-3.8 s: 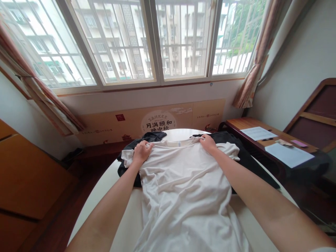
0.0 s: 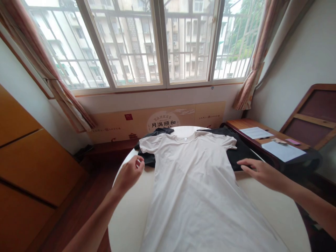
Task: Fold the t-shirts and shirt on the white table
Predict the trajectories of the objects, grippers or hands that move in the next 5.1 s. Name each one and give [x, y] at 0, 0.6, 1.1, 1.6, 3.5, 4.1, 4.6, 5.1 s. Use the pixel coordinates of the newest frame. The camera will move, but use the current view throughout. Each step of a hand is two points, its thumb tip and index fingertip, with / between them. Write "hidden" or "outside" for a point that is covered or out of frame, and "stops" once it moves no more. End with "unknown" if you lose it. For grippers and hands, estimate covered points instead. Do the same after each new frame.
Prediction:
white t-shirt: [193, 190] [194, 183] [195, 185] [192, 183] [194, 184] [194, 185] stops
left hand: [143, 162]/[143, 163] [141, 142]/[140, 143] [145, 142]/[139, 137] [167, 134]/[166, 135] unknown
right hand: [241, 167]/[236, 165] [228, 140]/[229, 140] [231, 137]/[237, 131] [207, 131]/[207, 133] [173, 170]/[173, 157] [193, 196]/[189, 174] [193, 193]/[188, 175] [194, 198]/[191, 176]

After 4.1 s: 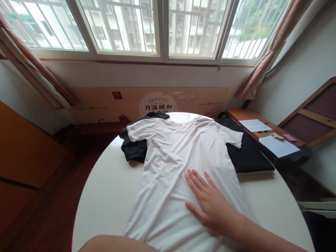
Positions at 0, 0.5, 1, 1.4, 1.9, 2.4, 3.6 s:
white t-shirt: [187, 183] [187, 184] [184, 184] [188, 180] [190, 178] [190, 178] [184, 179]
right hand: [186, 205]/[183, 176] [185, 200]/[182, 176] [187, 208]/[185, 178] [201, 148]/[204, 134] [206, 127]/[212, 124] [189, 129]/[193, 123] [188, 130]/[195, 121]

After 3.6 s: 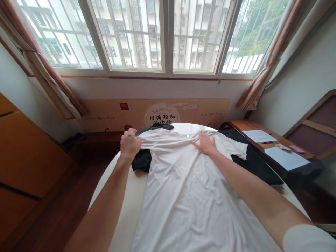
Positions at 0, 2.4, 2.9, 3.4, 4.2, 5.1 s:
white t-shirt: [190, 190] [197, 201] [197, 200] [196, 200] [193, 192] [186, 193]
right hand: [194, 140]/[200, 132] outside/[265, 245] unknown

